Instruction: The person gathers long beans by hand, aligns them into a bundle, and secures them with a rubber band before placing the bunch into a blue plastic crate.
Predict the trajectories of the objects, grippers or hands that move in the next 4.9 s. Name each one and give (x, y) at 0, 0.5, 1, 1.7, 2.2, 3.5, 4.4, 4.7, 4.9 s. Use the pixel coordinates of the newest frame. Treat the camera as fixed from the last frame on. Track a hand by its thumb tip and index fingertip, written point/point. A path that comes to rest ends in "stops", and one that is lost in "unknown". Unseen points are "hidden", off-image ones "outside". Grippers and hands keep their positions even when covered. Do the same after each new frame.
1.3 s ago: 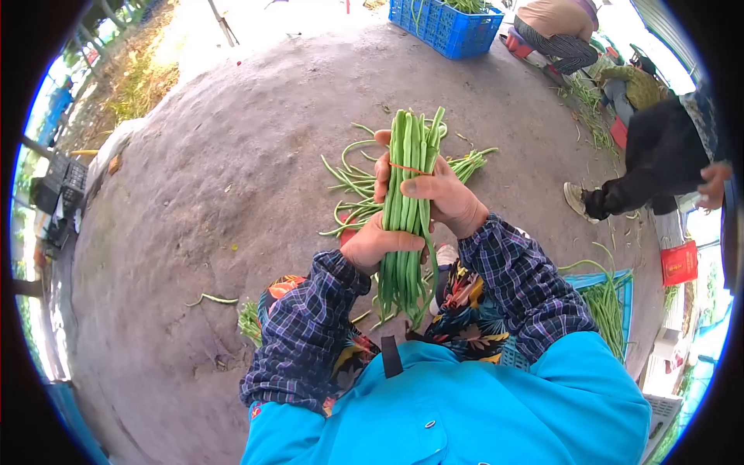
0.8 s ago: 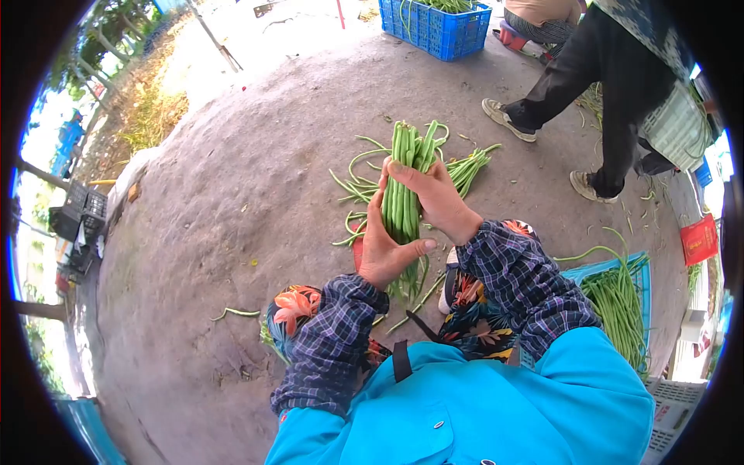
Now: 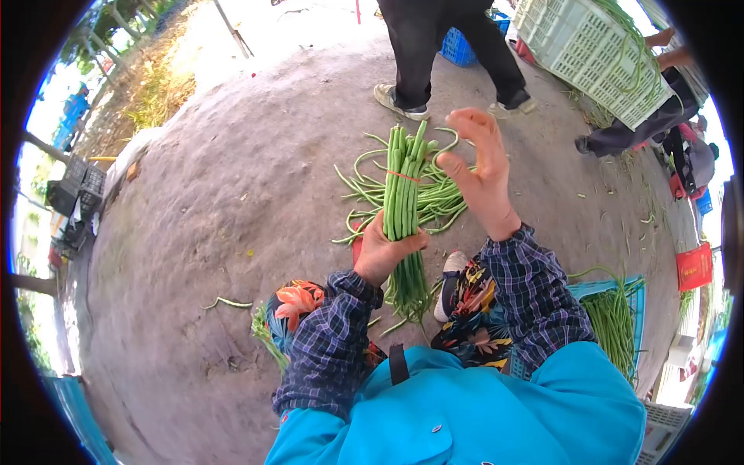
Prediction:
bean bundle tied with red rubber band: (402, 215) (401, 210) (410, 216) (399, 201) (371, 194) hidden (296, 300) stops
loose bunch of long green beans: (428, 195) (428, 195) (428, 195) (428, 195) (428, 195) (428, 195) (413, 178) (392, 142) (328, 97)
left hand: (423, 237)/(415, 213) (418, 239)/(411, 226) (425, 255)/(416, 225) (405, 229)/(385, 203) (386, 219)/(362, 199) (296, 364)/(288, 369) (313, 355)/(305, 361) (273, 335)/(266, 340) (228, 302)/(222, 304)
right hand: (443, 154)/(454, 114) (420, 175)/(421, 156) (429, 166)/(438, 163) (416, 176)/(427, 147) (469, 121)/(463, 123) (488, 156)/(488, 158) (478, 163)/(483, 168) (468, 141)/(477, 138) (452, 98)/(459, 87)

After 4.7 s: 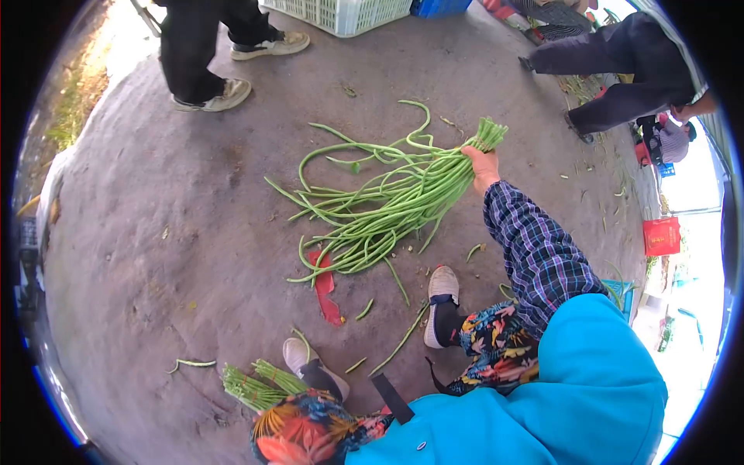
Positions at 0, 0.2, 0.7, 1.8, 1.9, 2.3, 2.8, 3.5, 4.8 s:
loose bunch of long green beans: (401, 200) (450, 201) hidden (238, 448) (240, 453) (239, 449) outside outside (230, 410)
long S-curved green bean: hidden hidden hidden (447, 124) (447, 124) (430, 118) (415, 180) (385, 264) (534, 431)
short curved green bean: hidden hidden hidden (374, 258) (374, 258) (374, 258) (381, 264) (375, 358) (565, 460)
long green bean with hooked end: (401, 344) (401, 344) (401, 344) (401, 344) (401, 344) (401, 344) (401, 344) (387, 363) outside
thin green bean: (396, 279) (396, 279) (396, 279) (396, 279) (396, 279) (396, 279) (387, 259) hidden hidden
left hand: (259, 401)/(253, 406) (204, 398)/(197, 398) unknown
right hand: (463, 146)/(470, 140) (504, 127)/(507, 104) unknown

